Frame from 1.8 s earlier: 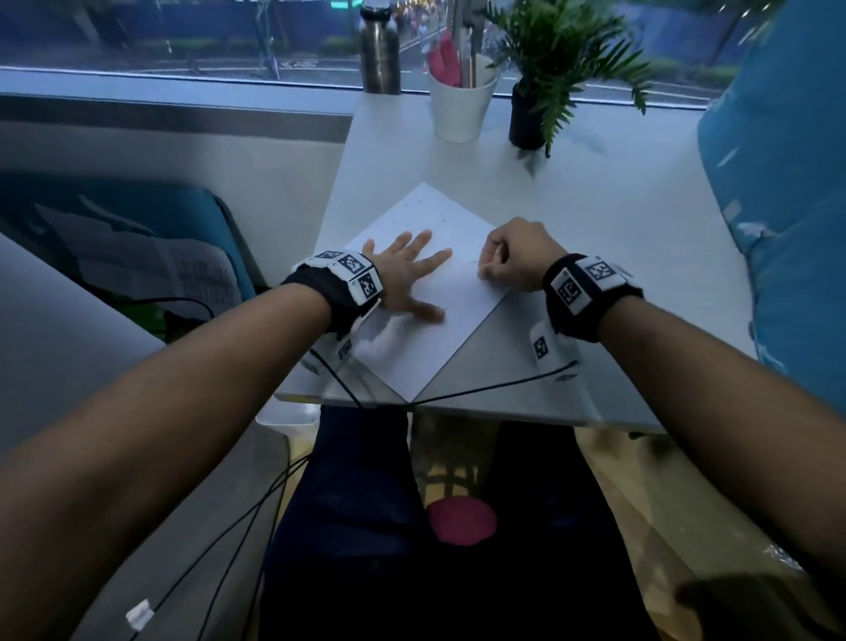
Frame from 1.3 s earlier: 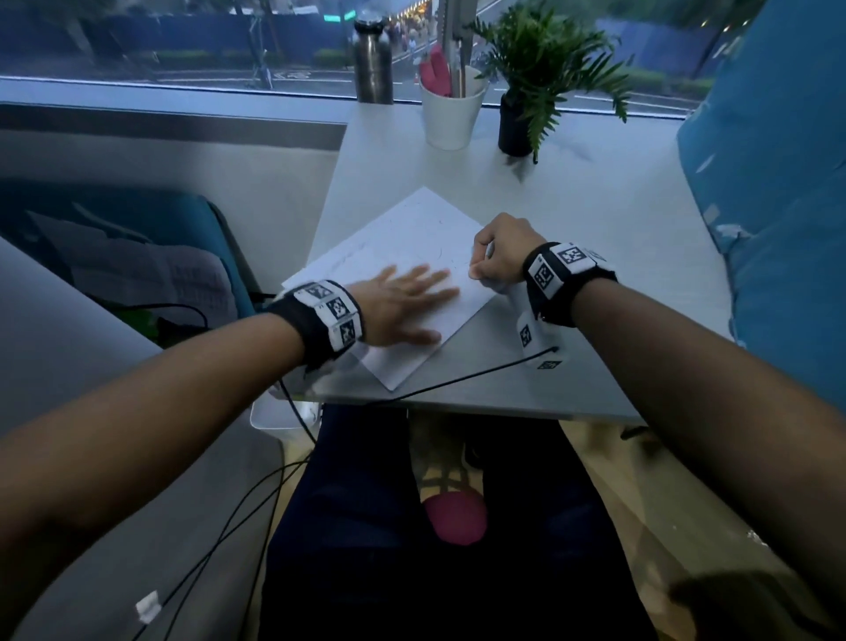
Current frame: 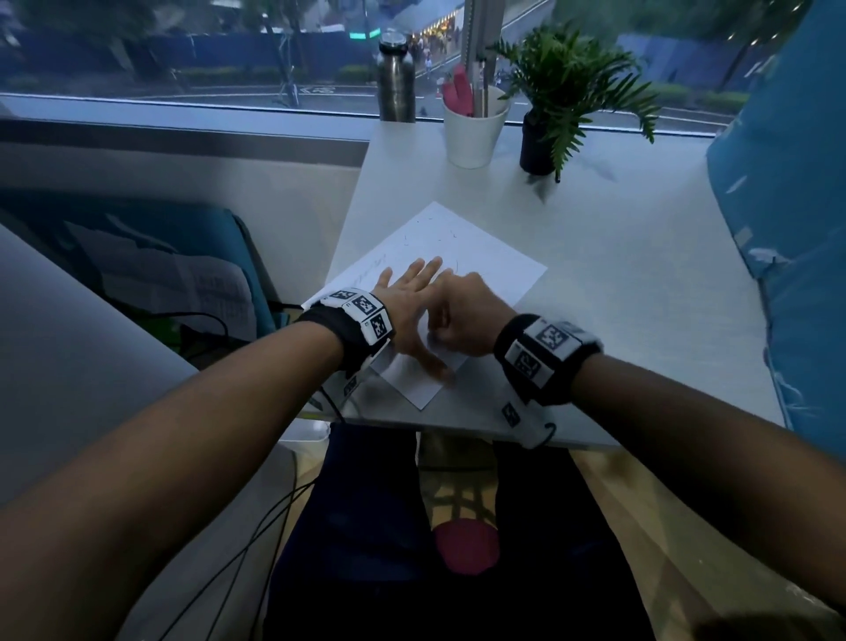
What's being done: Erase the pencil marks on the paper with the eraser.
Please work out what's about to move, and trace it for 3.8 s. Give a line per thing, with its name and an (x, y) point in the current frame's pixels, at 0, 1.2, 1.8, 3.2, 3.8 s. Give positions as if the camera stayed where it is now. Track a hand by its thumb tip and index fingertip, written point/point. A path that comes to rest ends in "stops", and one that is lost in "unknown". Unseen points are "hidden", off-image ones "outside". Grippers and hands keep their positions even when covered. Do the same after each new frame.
white sheet of paper with pencil marks: (427, 295) (427, 295) (427, 295) (427, 295) (446, 299)
left hand: (445, 380)/(451, 266) (448, 381)/(458, 299) (446, 390)/(462, 285) (443, 339)/(448, 274) (446, 386)/(463, 288)
right hand: (442, 333)/(442, 335) (447, 339)/(449, 345) (449, 350)/(450, 352) (510, 293)/(513, 292) (463, 336)/(466, 345)

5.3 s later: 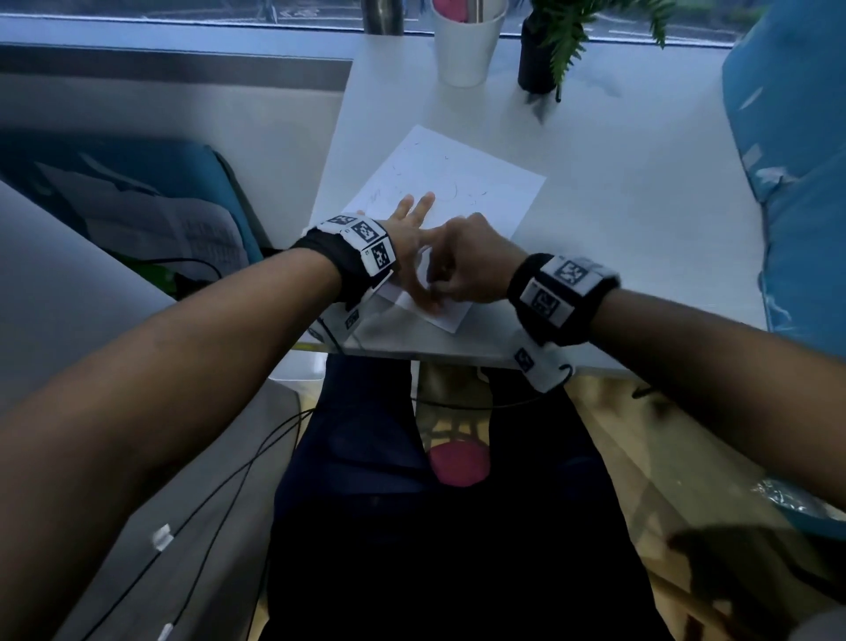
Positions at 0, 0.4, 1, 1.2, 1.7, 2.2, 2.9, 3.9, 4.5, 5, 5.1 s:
small white eraser: hidden hidden hidden (470, 248) (495, 225) (493, 231) (483, 227) (481, 256) hidden hidden hidden
left hand: (438, 317)/(459, 222) (440, 316)/(460, 217) (443, 320)/(461, 217) (451, 296)/(457, 218) (451, 287)/(470, 248) (469, 306)/(488, 250) (436, 296)/(455, 219) (446, 297)/(465, 209) (481, 292)/(503, 217) (506, 298)/(520, 217) (506, 297)/(519, 214)
right hand: (445, 287)/(447, 289) (472, 247)/(468, 249) (463, 249)/(462, 248) (474, 244)/(469, 242) (500, 224)/(498, 224) (505, 224)/(500, 225) (496, 229)/(489, 231) (491, 253)/(485, 258) (521, 229)/(514, 235) (529, 243)/(525, 251) (541, 226)/(535, 236)

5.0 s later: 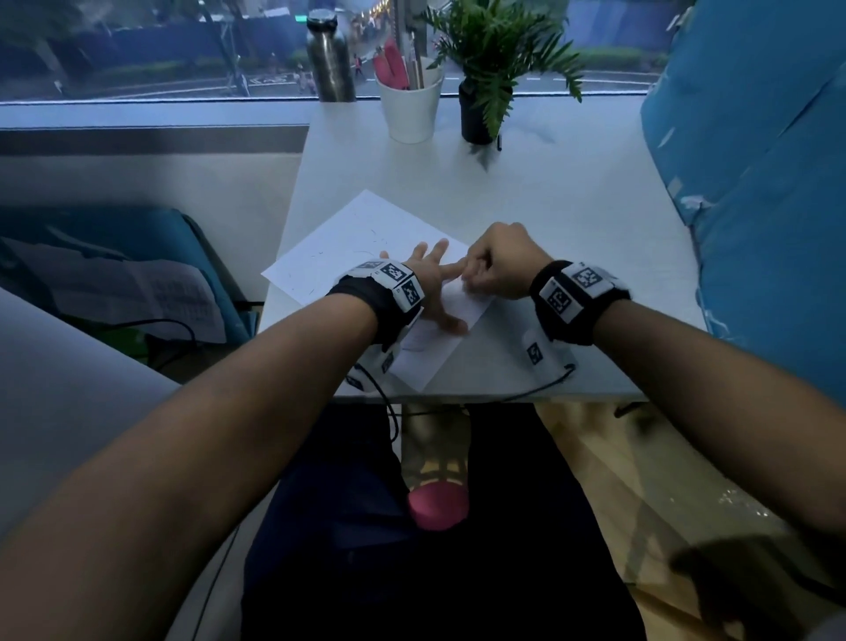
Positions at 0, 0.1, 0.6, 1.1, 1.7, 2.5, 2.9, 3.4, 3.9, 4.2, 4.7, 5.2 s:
left hand: (467, 334)/(473, 258) (466, 334)/(472, 255) (465, 332)/(472, 254) (462, 333)/(473, 258) (464, 331)/(487, 258) (462, 333)/(482, 257) (463, 333)/(482, 261) (466, 334)/(479, 251) (447, 341)/(465, 251) stops
right hand: (481, 281)/(479, 289) (491, 265)/(487, 274) (488, 271)/(486, 280) (479, 288)/(475, 290) (499, 271)/(494, 274) (498, 278)/(495, 279) (480, 305)/(477, 306) (503, 264)/(503, 260) (494, 269)/(493, 273) (458, 303)/(457, 304) (459, 288)/(462, 290) (477, 259)/(481, 265)

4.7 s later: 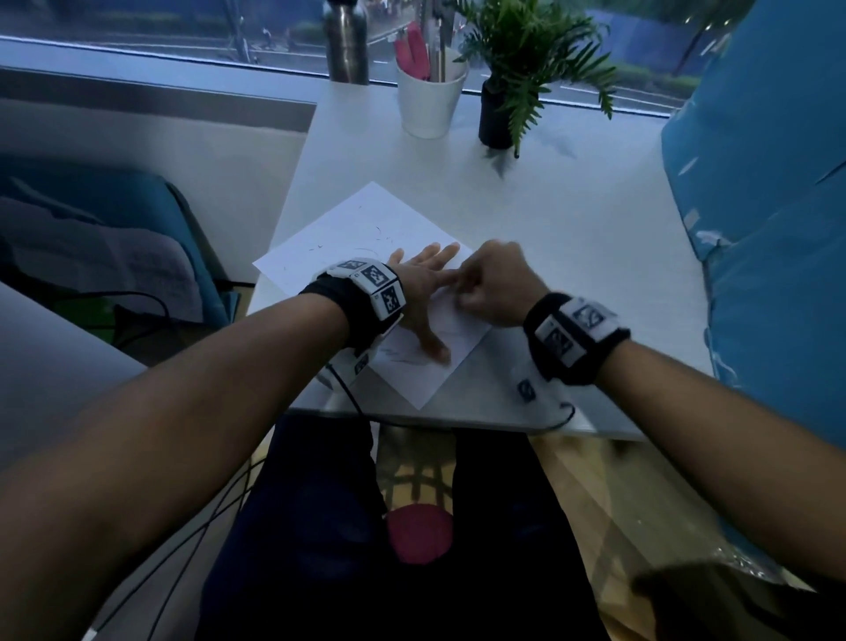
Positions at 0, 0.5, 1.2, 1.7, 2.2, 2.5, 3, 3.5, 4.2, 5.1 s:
right hand: (466, 303)/(469, 306) (488, 273)/(491, 281) (465, 317)/(464, 319) (494, 281)/(492, 283) (482, 306)/(478, 306) (492, 296)/(488, 294) (478, 332)/(473, 333) (478, 342)/(473, 344) (496, 298)/(494, 299) (507, 276)/(510, 278)

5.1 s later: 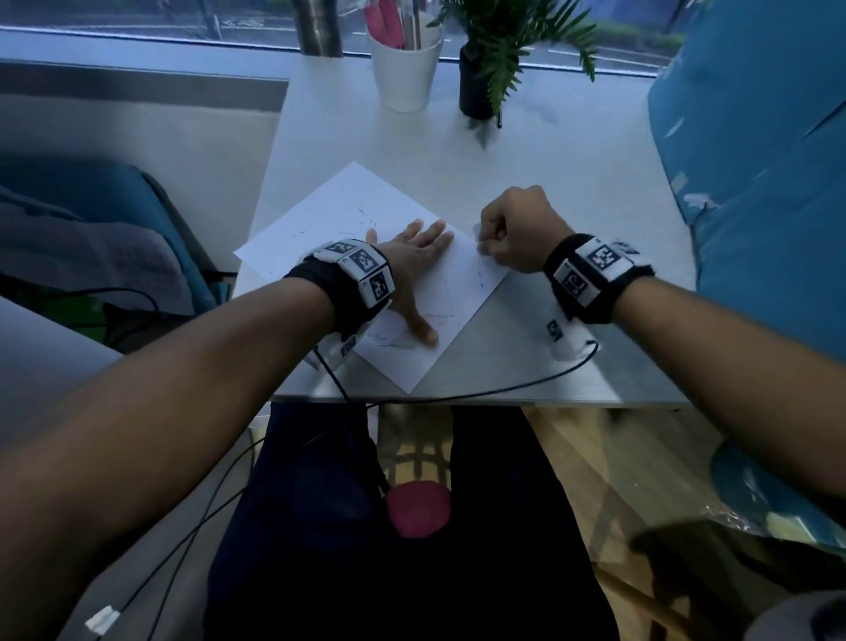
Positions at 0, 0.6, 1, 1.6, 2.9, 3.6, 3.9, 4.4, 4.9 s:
left hand: (432, 346)/(447, 231) (421, 332)/(443, 240) (425, 333)/(445, 241) (423, 337)/(445, 242) (444, 324)/(451, 258) (426, 366)/(454, 269) (424, 375)/(455, 272) stops
right hand: (492, 251)/(495, 253) (455, 258)/(447, 258) (437, 280)/(431, 281) (431, 287)/(426, 287) (482, 260)/(478, 259) (469, 311)/(461, 312) (469, 314)/(461, 316) (478, 293)/(470, 294) (474, 302)/(473, 308)

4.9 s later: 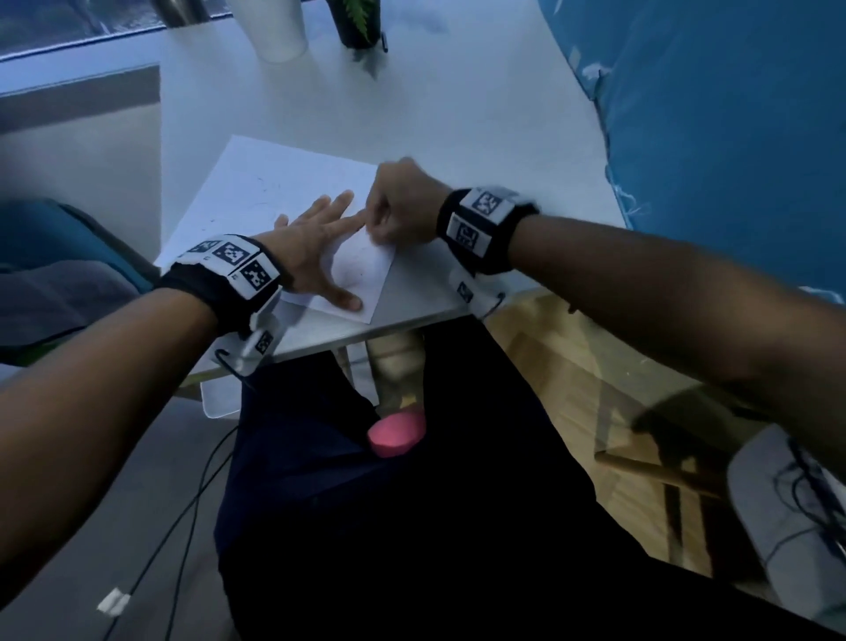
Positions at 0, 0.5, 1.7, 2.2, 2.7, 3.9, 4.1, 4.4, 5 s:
left hand: (358, 311)/(369, 212) (358, 311)/(367, 218) (358, 317)/(360, 196) (355, 323)/(358, 195) (356, 325)/(358, 197) (336, 253)/(330, 194) (364, 264)/(366, 212) (358, 257)/(348, 207) (345, 232)/(318, 180)
right hand: (386, 229)/(389, 237) (374, 269)/(373, 272) (374, 223)/(385, 231) (372, 258)/(383, 265) (360, 267)/(371, 278) (404, 197)/(398, 198) stops

